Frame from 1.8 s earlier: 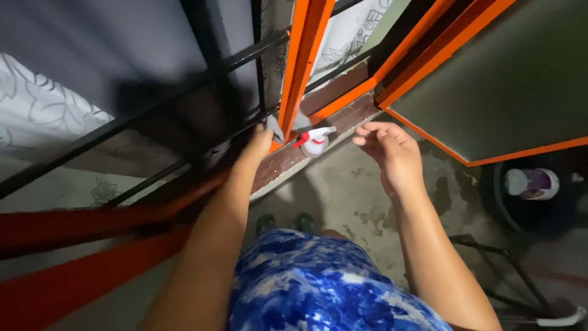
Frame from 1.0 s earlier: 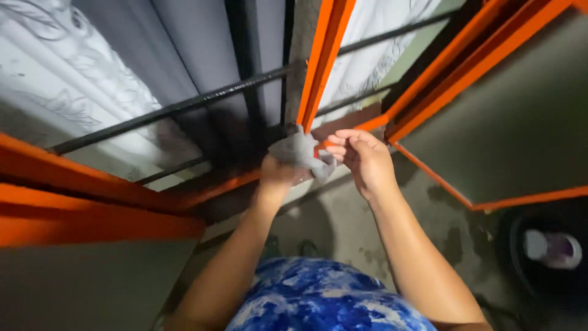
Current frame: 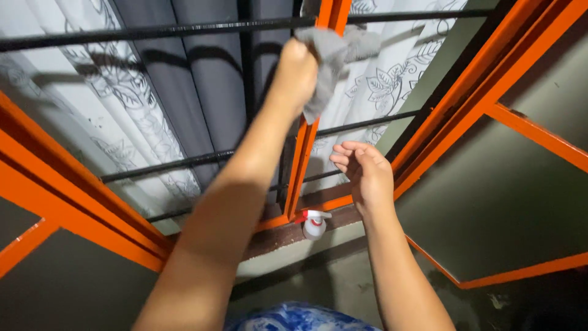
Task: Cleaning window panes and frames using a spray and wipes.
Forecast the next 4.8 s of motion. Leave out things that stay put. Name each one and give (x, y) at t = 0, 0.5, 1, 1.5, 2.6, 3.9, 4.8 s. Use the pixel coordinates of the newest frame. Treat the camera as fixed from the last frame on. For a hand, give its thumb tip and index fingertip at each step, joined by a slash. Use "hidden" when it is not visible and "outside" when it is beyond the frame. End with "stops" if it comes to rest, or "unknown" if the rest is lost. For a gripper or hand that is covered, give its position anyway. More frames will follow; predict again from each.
gray cleaning cloth: (326, 63) (301, 130) outside outside outside hidden outside
left hand: (323, 52)/(334, 46) (293, 121)/(293, 126) outside outside unknown
right hand: (359, 149)/(346, 145) (355, 135)/(341, 129) (371, 103)/(358, 99) (386, 107)/(372, 100) (372, 76)/(357, 69) (342, 43)/(331, 31) outside

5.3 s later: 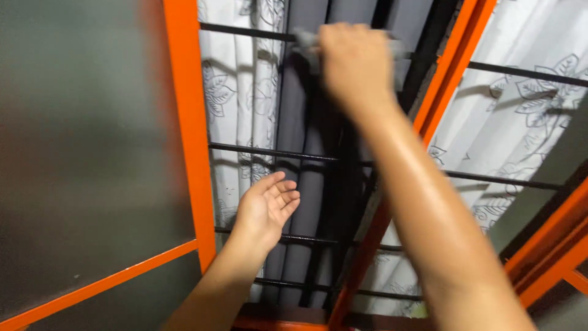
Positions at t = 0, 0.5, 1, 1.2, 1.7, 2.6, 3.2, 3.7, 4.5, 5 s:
gray cleaning cloth: (314, 48) (364, 45) (294, 141) (366, 144) (317, 231) (326, 298) (318, 298) (267, 303) (245, 300) (295, 290)
left hand: (274, 177)/(284, 175) (273, 192)/(281, 194) (267, 216)/(271, 215) (266, 222)/(270, 221) (252, 271)/(254, 274) outside outside outside outside outside
right hand: (323, 45)/(330, 44) (305, 46)/(301, 29) (272, 158)/(269, 146) (341, 160)/(339, 151) (321, 240)/(316, 223) (332, 307)/(331, 287) (306, 310)/(308, 301) (260, 310)/(265, 306) (241, 306)/(239, 297) (290, 308)/(291, 307)

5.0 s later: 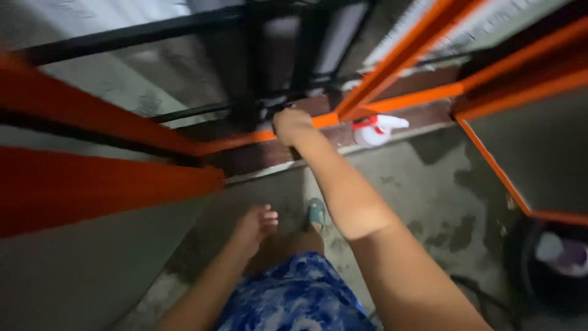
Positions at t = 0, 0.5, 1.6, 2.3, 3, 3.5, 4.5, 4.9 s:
gray cleaning cloth: (280, 112) (386, 173) (374, 107) (370, 119) (369, 120) (458, 124) (321, 136) (362, 123)
white spray bottle with red nozzle: (374, 131) (374, 131) (374, 131) (374, 131) (374, 131) (374, 131) (316, 196) (304, 199)
left hand: (263, 211)/(268, 213) (271, 193)/(277, 195) (335, 184)/(334, 178) (331, 183)/(330, 178) (322, 183)/(323, 179) (381, 164)/(360, 152) (324, 203)/(301, 188) (312, 207)/(290, 190)
right hand: (279, 135)/(280, 132) (404, 172)/(397, 175) (374, 105)/(367, 98) (365, 104)/(356, 110) (367, 123)/(366, 124) (463, 114)/(453, 110) (309, 151)/(317, 134) (351, 137)/(356, 129)

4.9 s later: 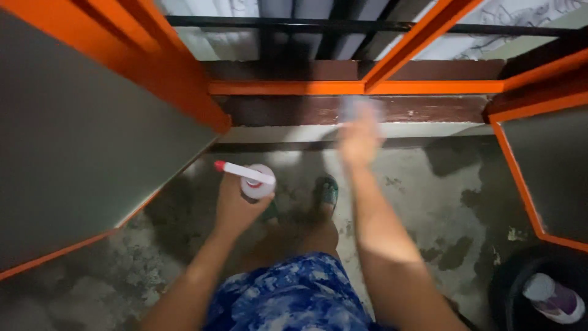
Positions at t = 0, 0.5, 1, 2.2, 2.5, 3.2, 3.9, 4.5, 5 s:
gray cleaning cloth: (358, 108) (268, 102) (267, 102) (434, 125) (429, 126) (426, 216) hidden hidden hidden
white spray bottle with red nozzle: (255, 180) (230, 178) (266, 166) (414, 115) (406, 126) (345, 38) stops
left hand: (272, 194)/(250, 167) (251, 202)/(224, 177) (269, 188)/(248, 164) (377, 131)/(352, 102) (367, 138)/(326, 116) (205, 284)/(198, 276) outside outside unknown
right hand: (345, 124)/(352, 116) (263, 118)/(277, 107) (292, 127)/(279, 113) (449, 123)/(448, 118) (445, 125)/(452, 115) (277, 221)/(270, 219) outside outside unknown

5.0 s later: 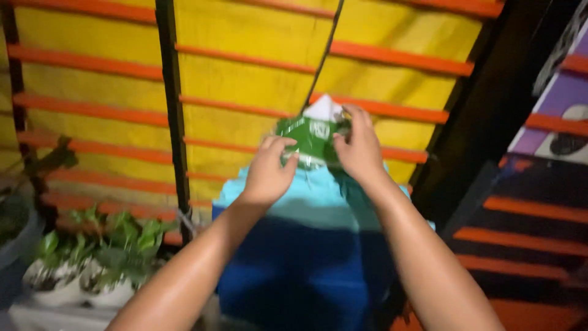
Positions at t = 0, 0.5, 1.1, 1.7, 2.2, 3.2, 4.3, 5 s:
white paper wipe: (322, 109) (317, 107) (352, 75) (405, 20) (539, 236) hidden hidden hidden
left hand: (298, 156)/(293, 141) (319, 139)/(287, 98) (328, 142)/(303, 104) (353, 141)/(315, 110) (429, 183)/(446, 187) outside unknown
right hand: (340, 133)/(348, 104) (324, 109)/(328, 101) (401, 65)/(401, 63) (450, 69)/(445, 65) outside unknown

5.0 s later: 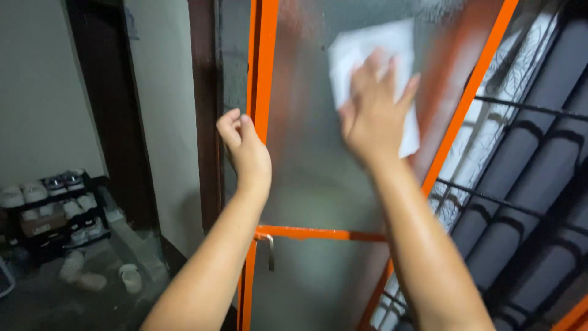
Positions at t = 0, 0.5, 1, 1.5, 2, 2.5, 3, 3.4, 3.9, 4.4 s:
white paper wipe: (372, 78) (313, 126) (347, 3) (470, 43) (393, 126) (300, 195) (303, 85) (297, 68) (440, 37) (423, 148)
left hand: (247, 119)/(242, 111) (224, 120)/(251, 103) (246, 121)/(254, 112) (251, 130)/(247, 111) (238, 128)/(241, 106) (216, 131)/(244, 112) (211, 135)/(242, 116) (211, 133)/(238, 113) (222, 131)/(242, 116) (235, 167)/(255, 162)
right hand: (342, 107)/(354, 68) (292, 145)/(284, 107) (305, 2)/outside (430, 24)/outside (368, 152)/(384, 120) (285, 210)/(276, 184) (283, 115)/(292, 72) (264, 103)/(268, 56) (397, 13)/outside (390, 159)/(419, 132)

